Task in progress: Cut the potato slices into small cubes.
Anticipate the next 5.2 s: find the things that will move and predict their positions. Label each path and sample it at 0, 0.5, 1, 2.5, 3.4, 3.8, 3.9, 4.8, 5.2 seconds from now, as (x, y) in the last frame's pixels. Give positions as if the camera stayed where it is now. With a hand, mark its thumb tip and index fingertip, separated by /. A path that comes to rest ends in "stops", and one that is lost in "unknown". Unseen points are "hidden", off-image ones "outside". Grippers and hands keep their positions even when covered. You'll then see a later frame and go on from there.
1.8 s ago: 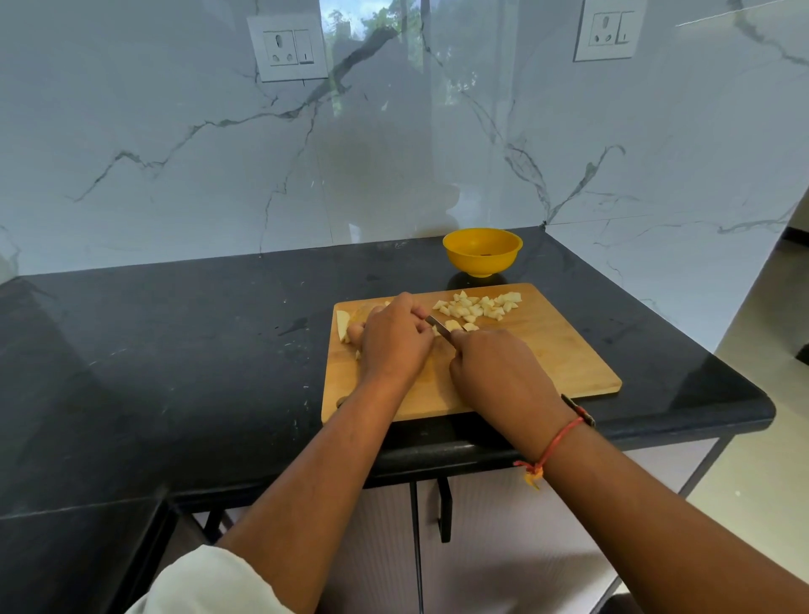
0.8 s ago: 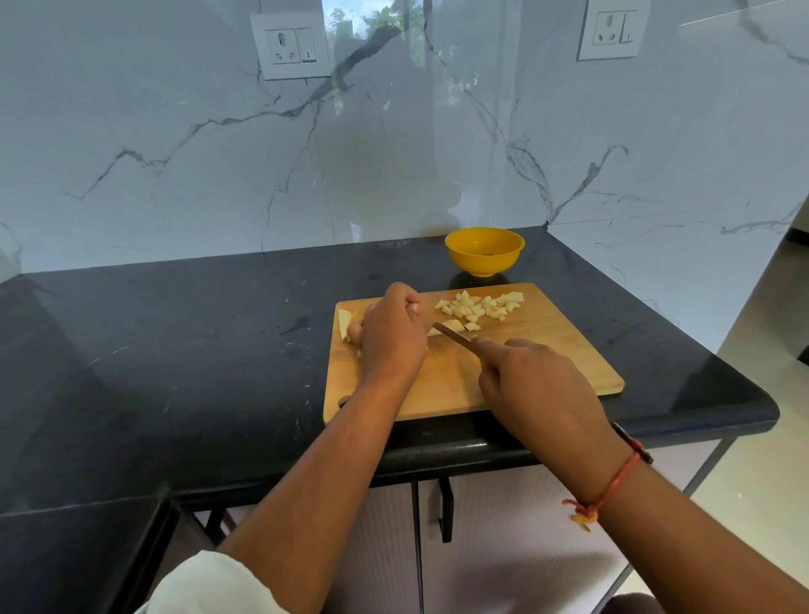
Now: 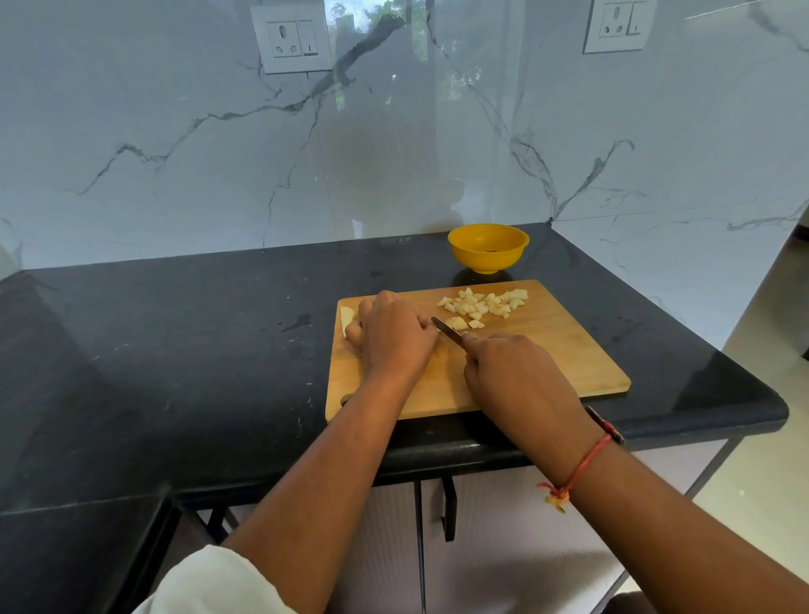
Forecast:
small kitchen knife: (451, 333) (458, 339) (450, 341) (460, 322) (471, 320) (468, 319) (463, 327) (466, 340) (462, 328)
potato slice strips: hidden hidden hidden (414, 333) (439, 332) (435, 326) stops
left hand: (428, 318)/(427, 325) (426, 314)/(426, 320) (399, 291)/(412, 293) (410, 332)/(420, 325) (441, 315)/(447, 317) (443, 320)/(432, 325) (442, 320)/(433, 326) (437, 318)/(429, 322) (435, 319)/(429, 312)
right hand: (466, 343)/(453, 324) (479, 357)/(459, 326) (469, 348)/(454, 334) (482, 329)/(476, 323) (488, 325)/(485, 320) (480, 329)/(478, 323) (477, 335)/(474, 330) (477, 352)/(472, 350) (476, 335)/(468, 330)

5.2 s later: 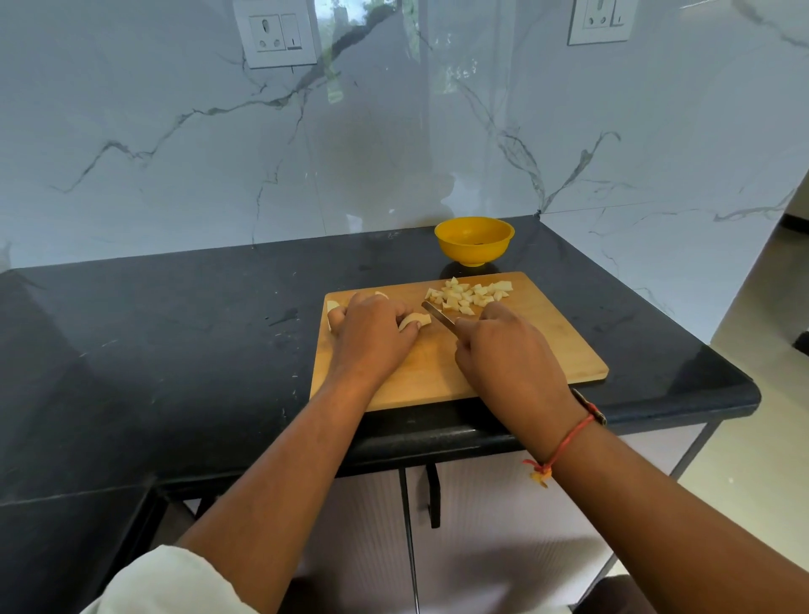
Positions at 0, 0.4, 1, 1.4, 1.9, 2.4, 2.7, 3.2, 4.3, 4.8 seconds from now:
small kitchen knife: (444, 319) (436, 322) (444, 329) (432, 319) (428, 324) (446, 329) (430, 321) (423, 323) (434, 327) (449, 309)
right hand: (456, 326)/(450, 321) (447, 323)/(441, 325) (458, 342)/(450, 328) (444, 326)/(438, 321) (439, 325)/(433, 326) (460, 351)/(451, 331) (444, 328)/(436, 321) (435, 327)/(429, 327) (441, 330)/(439, 324) (462, 316)/(464, 323)

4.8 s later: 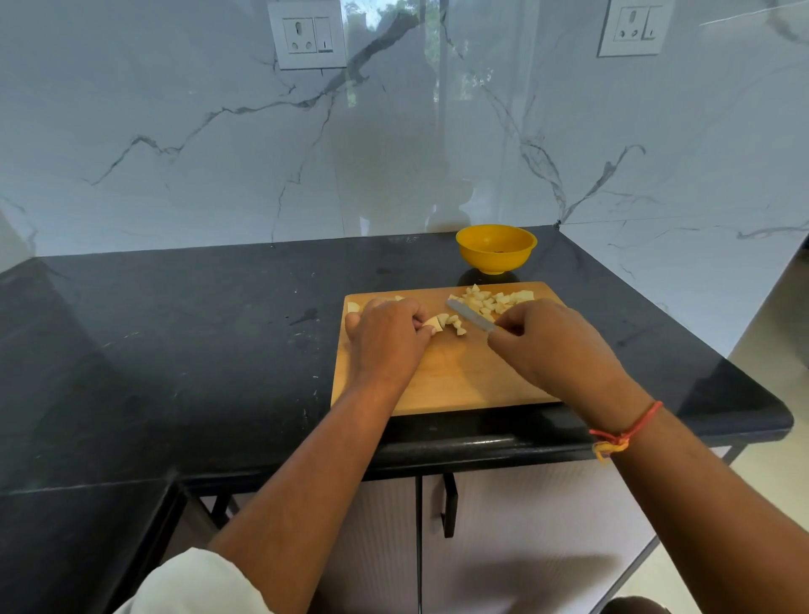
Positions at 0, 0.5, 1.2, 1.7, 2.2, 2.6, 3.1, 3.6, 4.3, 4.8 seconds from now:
small kitchen knife: (474, 317) (449, 325) (456, 342) (458, 328) (460, 330) (457, 324) (447, 325) (450, 330) (455, 325) (449, 329)
right hand: (488, 324)/(489, 332) (461, 332)/(462, 339) (471, 359)/(467, 357) (470, 333)/(465, 334) (472, 335)/(463, 334) (469, 329)/(461, 326) (461, 334)/(451, 330) (463, 335)/(453, 334) (471, 336)/(461, 320) (459, 337)/(452, 331)

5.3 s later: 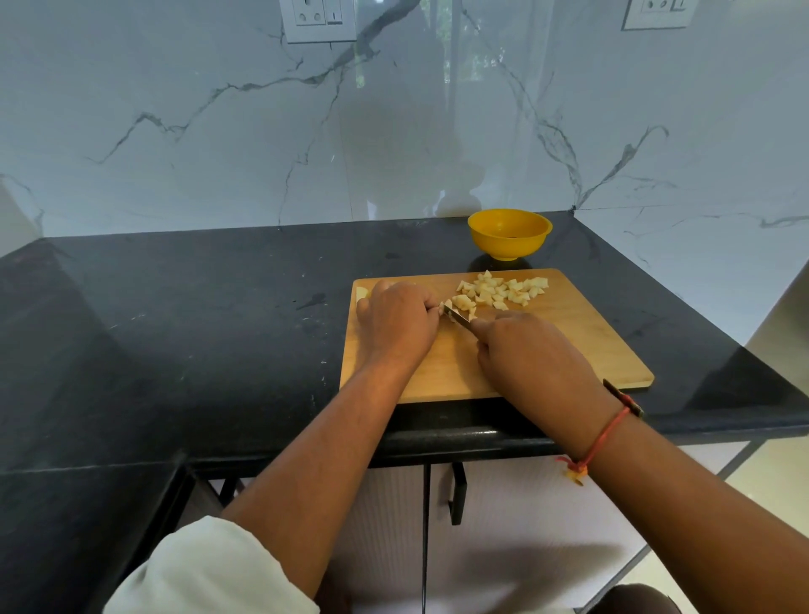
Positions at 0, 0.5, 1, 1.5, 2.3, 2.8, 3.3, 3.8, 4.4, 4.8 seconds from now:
small kitchen knife: (463, 322) (462, 323) (468, 309) (467, 316) (473, 307) (473, 310) (470, 304) (458, 306) (479, 296) (505, 280)
left hand: (436, 297)/(435, 315) (436, 297)/(436, 314) (438, 299)/(446, 305) (450, 304)/(442, 309) (438, 294)/(447, 300) (410, 282)/(419, 280) (390, 280)/(405, 273) (375, 281)/(378, 265) (415, 293)/(414, 281) (478, 267)/(482, 264)
right hand: (476, 333)/(462, 318) (495, 353)/(468, 309) (482, 317)/(475, 312) (478, 322)/(465, 316) (484, 321)/(474, 310) (492, 316)/(480, 308) (485, 314)/(480, 311) (478, 316)/(472, 303) (495, 309)/(491, 300) (520, 298)/(513, 293)

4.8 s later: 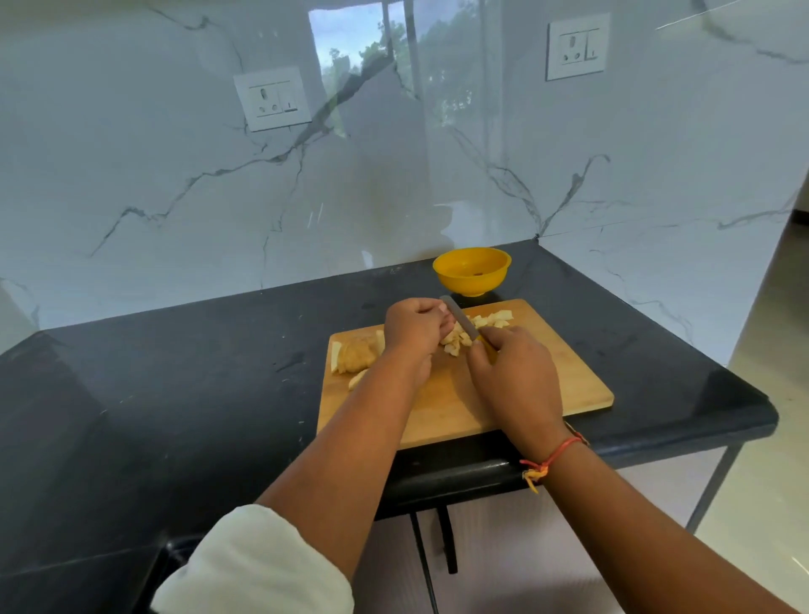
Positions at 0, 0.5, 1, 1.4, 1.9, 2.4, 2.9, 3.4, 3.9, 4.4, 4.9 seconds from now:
small kitchen knife: (463, 320) (449, 330) (433, 349) (432, 348) (431, 352) (433, 352) (433, 352) (441, 344) (442, 346) (444, 354) (438, 355)
thin potato slice: (358, 377) (358, 377) (358, 377) (380, 373) (380, 373) (381, 376) (381, 378) (420, 351) (440, 359) (423, 359) (418, 360)
left hand: (441, 310)/(445, 305) (405, 317)/(399, 329) (378, 381)/(376, 371) (365, 382)/(372, 373) (373, 370)/(365, 379) (363, 376)/(373, 372) (366, 381)/(365, 378) (408, 355)/(414, 342) (428, 357)/(432, 357) (422, 353)/(425, 353) (419, 352)/(427, 354)
right hand: (478, 336)/(473, 331) (465, 341)/(463, 332) (454, 353)/(451, 340) (453, 354)/(451, 342) (453, 354)/(450, 344) (454, 355)/(450, 346) (453, 355)/(450, 349) (460, 349)/(458, 347) (459, 349)/(459, 346) (459, 360)/(451, 345) (451, 355)/(442, 354)

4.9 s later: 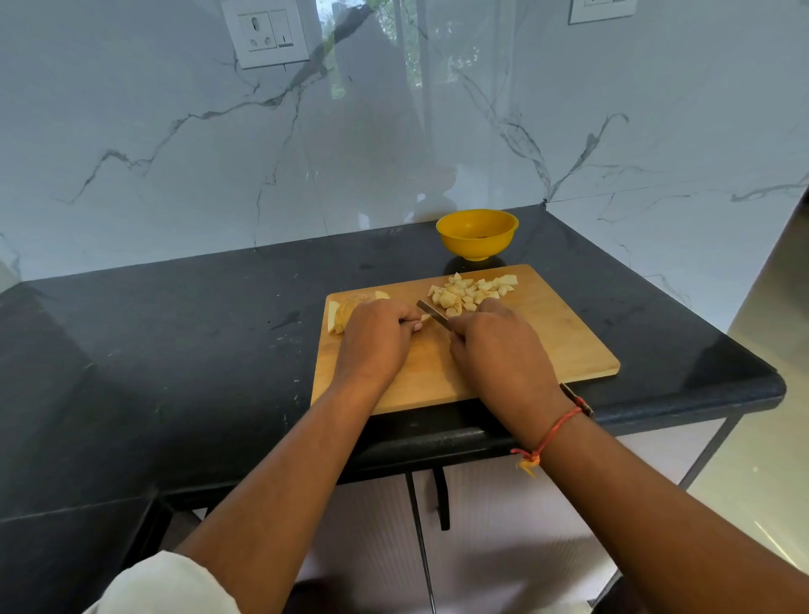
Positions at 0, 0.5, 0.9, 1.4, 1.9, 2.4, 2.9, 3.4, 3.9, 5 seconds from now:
small kitchen knife: (440, 318) (453, 328) (441, 320) (445, 328) (447, 320) (437, 321) (448, 319) (433, 321) (438, 331) (431, 326)
right hand: (454, 317)/(444, 317) (475, 340)/(461, 326) (457, 327)/(449, 310) (466, 332)/(449, 323) (463, 326)/(457, 304) (451, 326)/(444, 313) (468, 332)/(460, 321) (446, 325)/(441, 306) (454, 337)/(446, 327) (447, 331)/(436, 323)

